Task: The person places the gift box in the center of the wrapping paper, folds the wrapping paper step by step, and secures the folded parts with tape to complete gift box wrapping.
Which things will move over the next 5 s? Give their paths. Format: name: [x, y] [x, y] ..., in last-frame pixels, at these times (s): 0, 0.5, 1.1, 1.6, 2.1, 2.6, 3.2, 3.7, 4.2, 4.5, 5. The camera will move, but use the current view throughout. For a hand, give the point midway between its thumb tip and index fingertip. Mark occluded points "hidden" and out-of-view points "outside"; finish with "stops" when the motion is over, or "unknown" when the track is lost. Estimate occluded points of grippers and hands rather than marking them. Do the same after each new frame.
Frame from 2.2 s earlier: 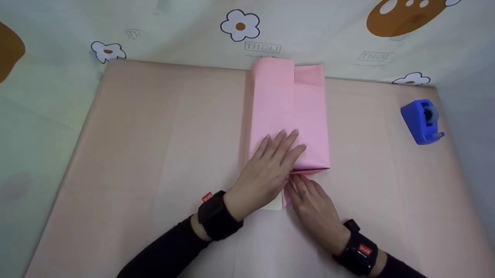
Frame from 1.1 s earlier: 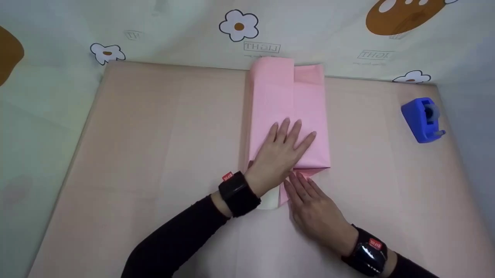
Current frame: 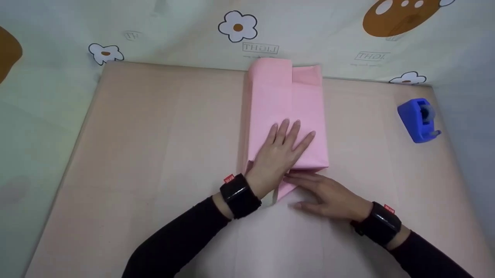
right hand: [286, 195] [302, 191] [315, 191] [305, 197] [283, 221] [291, 204] [281, 224] [307, 195] [276, 231] [297, 181] [297, 159]

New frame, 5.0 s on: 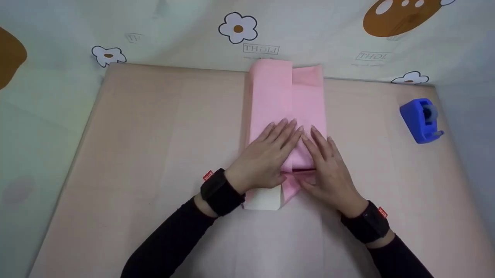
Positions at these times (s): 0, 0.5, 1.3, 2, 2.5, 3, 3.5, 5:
left hand: [293, 156] [279, 149] [270, 146] [243, 170] [247, 178] stops
right hand: [297, 160] [283, 153] [274, 155] [269, 154] stops

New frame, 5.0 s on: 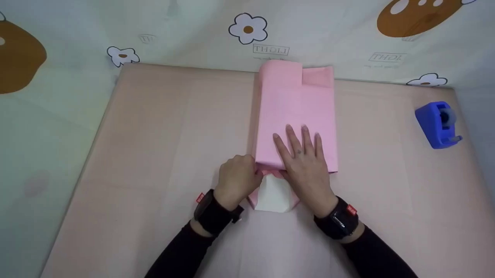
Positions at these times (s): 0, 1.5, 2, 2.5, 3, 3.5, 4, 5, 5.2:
left hand: [252, 177] [274, 195] [276, 191] [276, 195] [248, 188] [261, 182] [263, 182] [242, 195] [243, 195]

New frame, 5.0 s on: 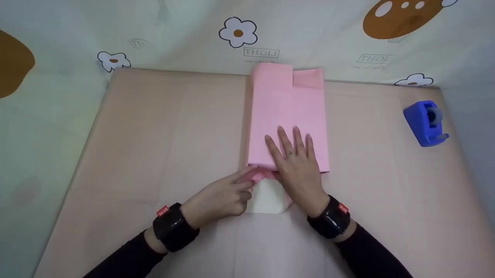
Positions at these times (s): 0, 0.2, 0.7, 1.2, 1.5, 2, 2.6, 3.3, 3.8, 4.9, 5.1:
left hand: [236, 197] [237, 197] [261, 191] [271, 182] [269, 173] [276, 158] [277, 157] [262, 155] stops

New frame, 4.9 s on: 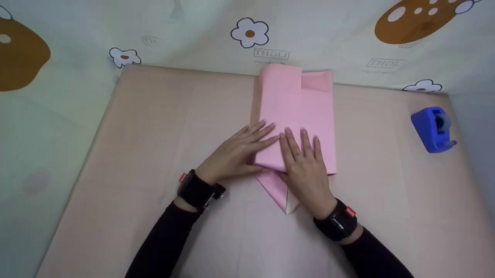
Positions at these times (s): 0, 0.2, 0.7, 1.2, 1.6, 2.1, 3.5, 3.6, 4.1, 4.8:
left hand: [269, 156] [269, 156] [273, 154] [274, 150] [274, 146] [270, 142] [281, 184] [276, 197] [274, 203] [280, 187]
right hand: [274, 156] [273, 156] [274, 156] [278, 158] [292, 164] [297, 201] [288, 198] [289, 198] [289, 198] [290, 193]

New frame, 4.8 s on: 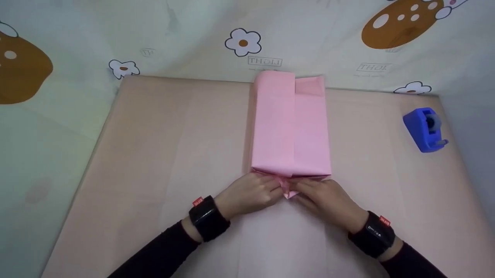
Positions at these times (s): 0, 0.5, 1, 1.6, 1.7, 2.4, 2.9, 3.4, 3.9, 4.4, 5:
left hand: [277, 190] [278, 187] [283, 189] [286, 183] [286, 181] [287, 177] [285, 175] [289, 162] stops
right hand: [287, 195] [287, 191] [287, 193] [289, 185] [289, 183] [292, 179] [292, 176] [300, 165] [297, 164] [294, 165] [316, 161]

